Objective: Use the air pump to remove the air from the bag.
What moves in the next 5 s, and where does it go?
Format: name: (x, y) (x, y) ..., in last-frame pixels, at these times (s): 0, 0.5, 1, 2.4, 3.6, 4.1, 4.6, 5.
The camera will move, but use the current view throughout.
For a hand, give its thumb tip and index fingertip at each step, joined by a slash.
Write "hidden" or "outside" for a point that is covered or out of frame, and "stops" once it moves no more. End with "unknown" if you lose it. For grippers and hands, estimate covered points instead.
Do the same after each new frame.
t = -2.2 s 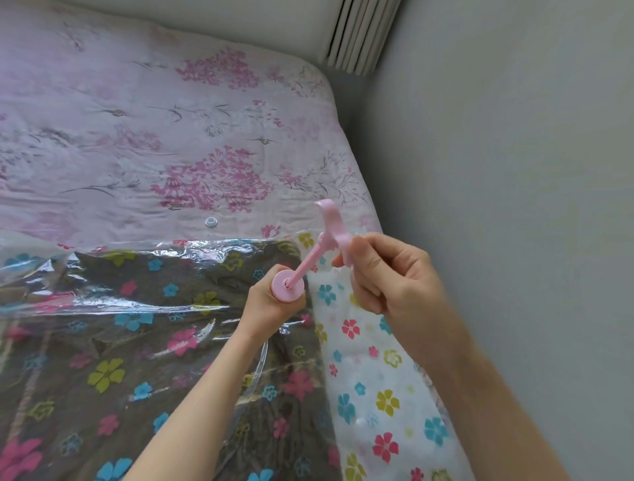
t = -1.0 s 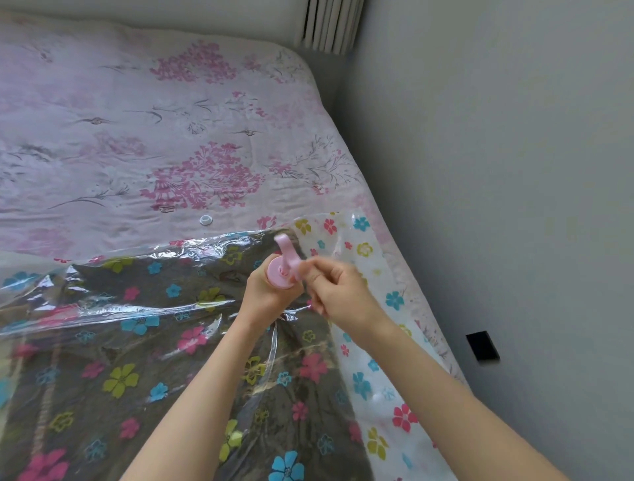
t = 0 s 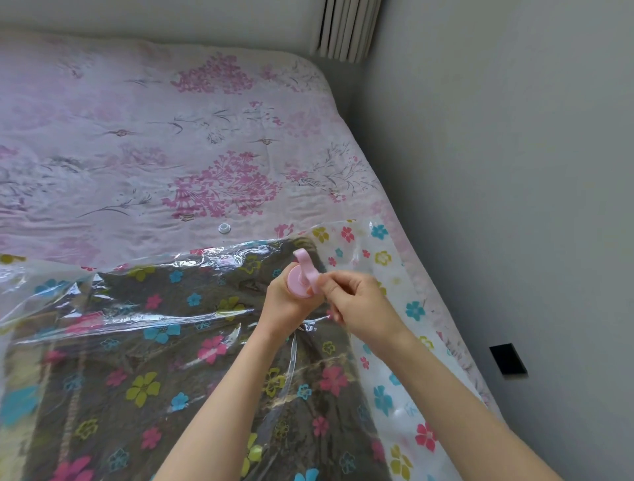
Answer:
right hand: (315, 277)/(307, 294) (317, 273)/(309, 292) (318, 265)/(307, 284) (325, 272)/(314, 288) (345, 276)/(328, 293) (331, 267)/(319, 284) (323, 285)/(309, 295) (345, 267)/(328, 285)

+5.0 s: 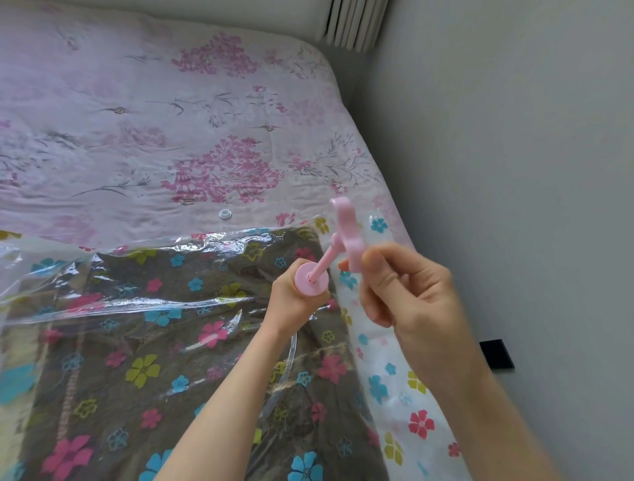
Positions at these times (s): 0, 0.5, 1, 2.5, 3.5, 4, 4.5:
pink hand air pump: (316, 273) (318, 272) (315, 274) (311, 278) (304, 277) stops
left hand: (330, 290)/(324, 276) (332, 287)/(323, 279) (331, 287)/(320, 280) (334, 290)/(320, 282) (328, 287)/(315, 284) stops
right hand: (365, 256)/(347, 273) (359, 261)/(349, 284) (354, 260)/(342, 282) (335, 277)/(324, 297) (316, 276)/(302, 295) (316, 282)/(305, 300) (310, 284)/(300, 301)

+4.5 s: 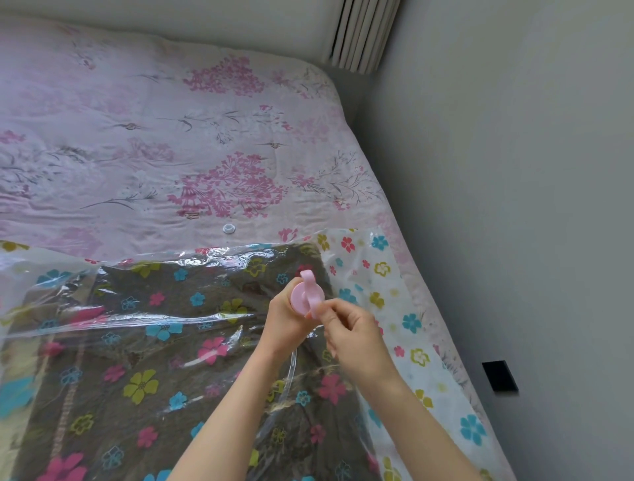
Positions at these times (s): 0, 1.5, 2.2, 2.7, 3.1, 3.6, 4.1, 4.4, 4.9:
right hand: (312, 303)/(301, 319) (320, 302)/(308, 316) (354, 285)/(335, 309) (350, 285)/(339, 310) (360, 282)/(348, 308) (366, 293)/(346, 316) (366, 291)/(343, 315) (332, 301)/(319, 319) (333, 293)/(324, 315)

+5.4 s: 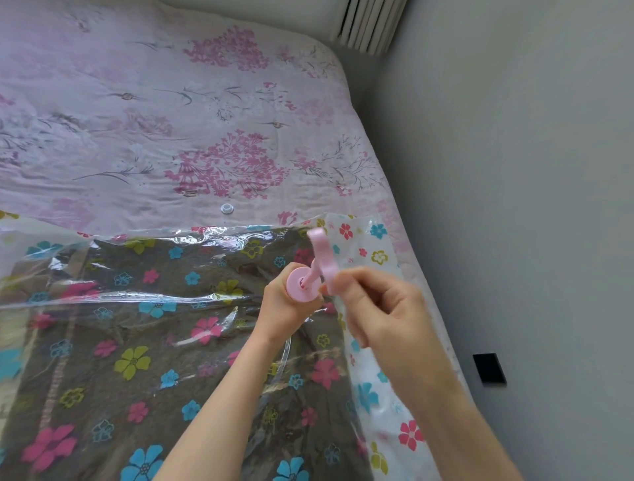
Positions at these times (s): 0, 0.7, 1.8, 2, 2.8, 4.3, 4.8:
right hand: (337, 273)/(325, 298) (343, 283)/(328, 303) (310, 291)/(296, 304) (357, 280)/(341, 300) (316, 294)/(301, 303) (331, 286)/(318, 301) (334, 282)/(324, 299)

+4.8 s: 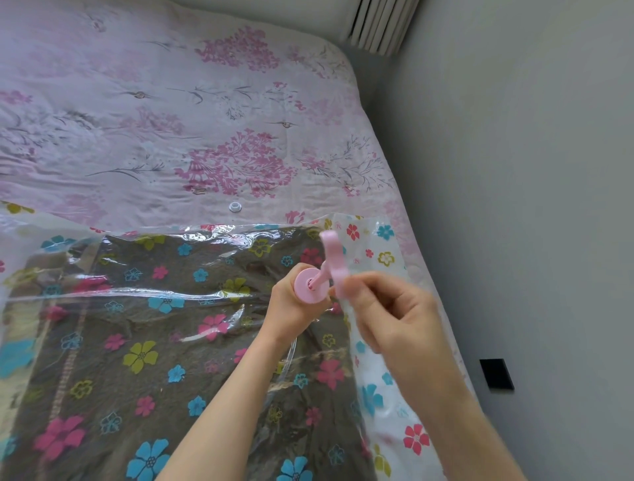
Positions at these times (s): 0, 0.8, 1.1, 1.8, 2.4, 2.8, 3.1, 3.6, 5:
pink hand air pump: (315, 283) (312, 284) (318, 280) (311, 279) (317, 266) (310, 268) (324, 261) (329, 262) (324, 260)
left hand: (336, 294)/(323, 287) (335, 296)/(322, 290) (333, 291)/(322, 287) (336, 290)/(322, 285) (328, 283)/(320, 275) (321, 279)/(315, 279) (333, 273)/(322, 275) (344, 269)/(323, 275) (325, 276)/(316, 273)
right hand: (344, 282)/(333, 298) (323, 291)/(313, 309) (368, 267)/(352, 300) (325, 276)/(325, 303) (349, 227)/(346, 259) (324, 250)/(331, 277) (346, 223)/(349, 255) (357, 225)/(354, 261) (373, 206)/(366, 243)

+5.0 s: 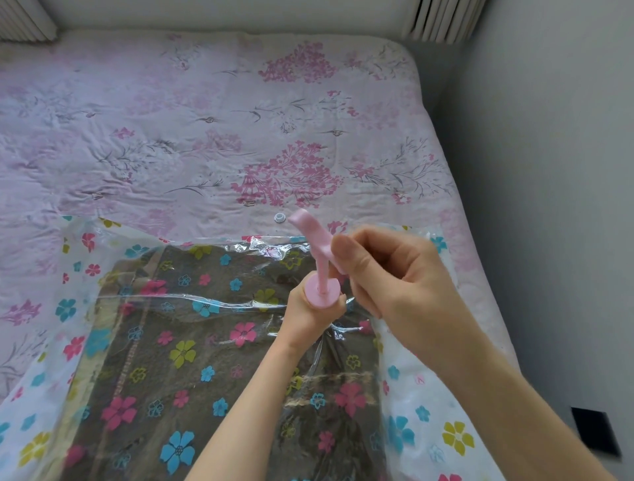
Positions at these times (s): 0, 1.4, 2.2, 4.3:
pink hand air pump: (322, 283) (326, 288) (328, 290) (334, 300)
left hand: (341, 295)/(335, 290) (342, 306)/(334, 304) (348, 303)/(339, 300) (355, 303)/(344, 295)
right hand: (331, 237)/(334, 275) (353, 259)/(341, 286) (344, 274)/(341, 300) (367, 281)/(359, 308)

